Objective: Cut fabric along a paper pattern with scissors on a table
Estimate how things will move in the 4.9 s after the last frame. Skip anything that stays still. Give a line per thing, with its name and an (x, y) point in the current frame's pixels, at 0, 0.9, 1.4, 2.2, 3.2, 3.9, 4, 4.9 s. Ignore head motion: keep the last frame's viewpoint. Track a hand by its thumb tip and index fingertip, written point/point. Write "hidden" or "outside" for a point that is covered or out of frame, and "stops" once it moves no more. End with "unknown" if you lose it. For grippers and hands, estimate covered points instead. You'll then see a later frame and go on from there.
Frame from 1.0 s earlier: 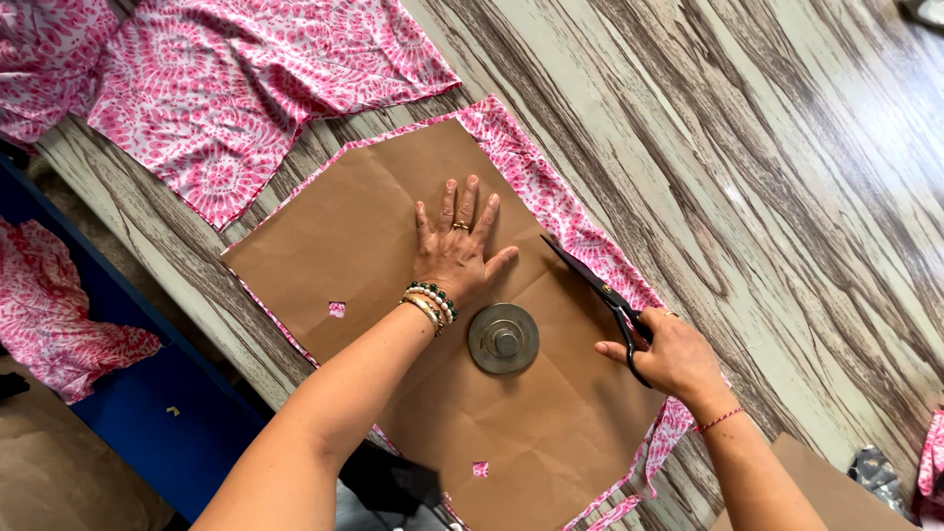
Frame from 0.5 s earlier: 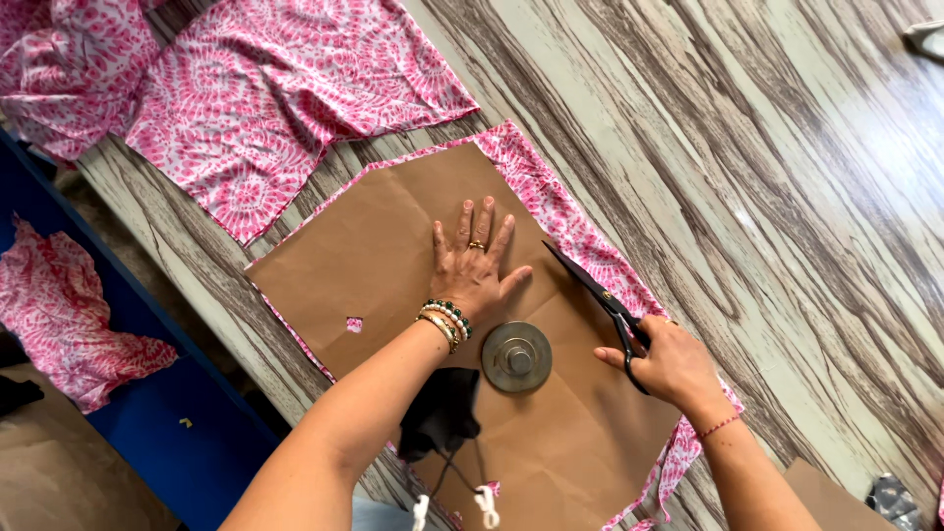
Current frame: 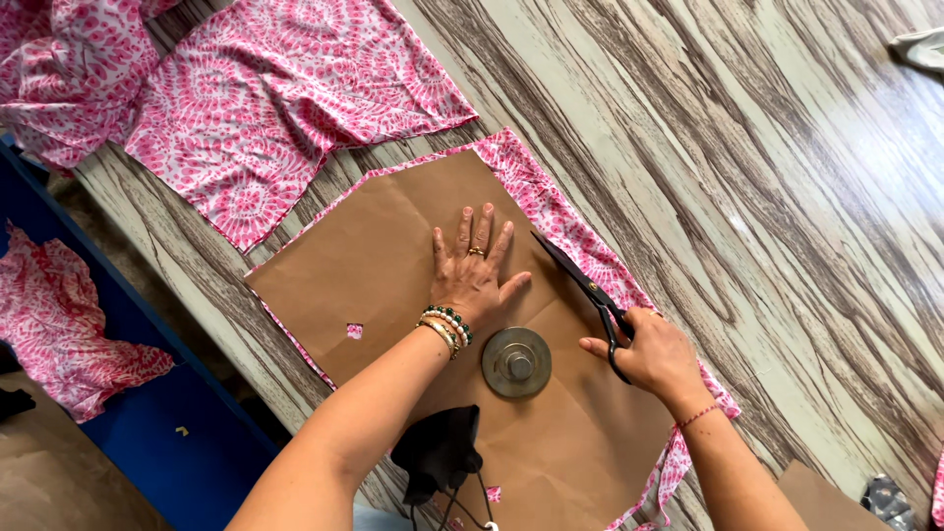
black-handled scissors: (593, 294) (575, 267) (560, 249) (543, 229) (536, 230) outside outside outside
left hand: (527, 277)/(508, 225) (528, 276)/(508, 224) (527, 275)/(507, 223) (527, 274)/(507, 223) (523, 277)/(506, 226) (501, 328)/(500, 284) (493, 377)/(498, 334) (487, 470)/(498, 430)
right hand: (585, 346)/(625, 342) (565, 316)/(606, 315) (545, 296)/(586, 295) (528, 276)/(570, 272) (526, 274)/(556, 272) outside outside outside

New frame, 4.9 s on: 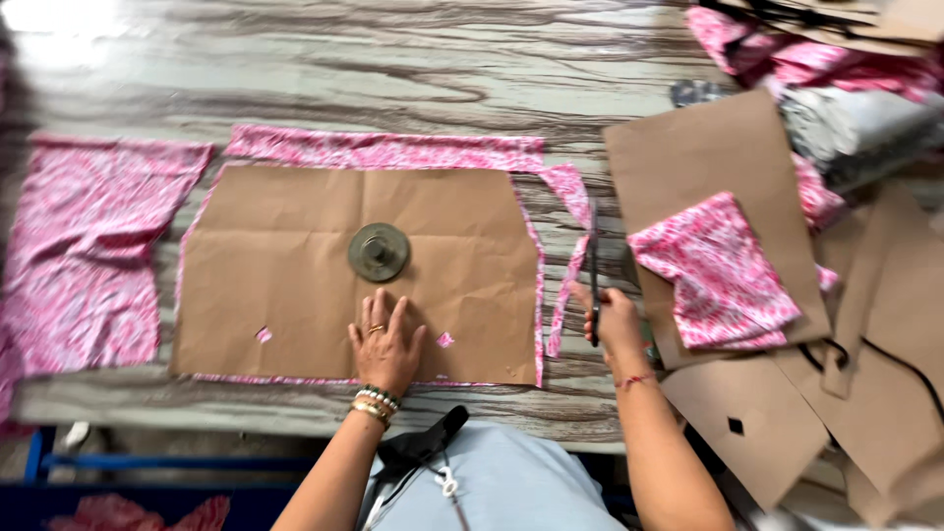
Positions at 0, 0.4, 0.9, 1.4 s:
left hand: (425, 330)/(406, 301) (418, 334)/(398, 299) (264, 347)/(232, 325) (209, 362)/(174, 343)
right hand: (578, 289)/(588, 300) (579, 318)/(602, 306) (465, 310)/(480, 288) (362, 261)/(371, 241)

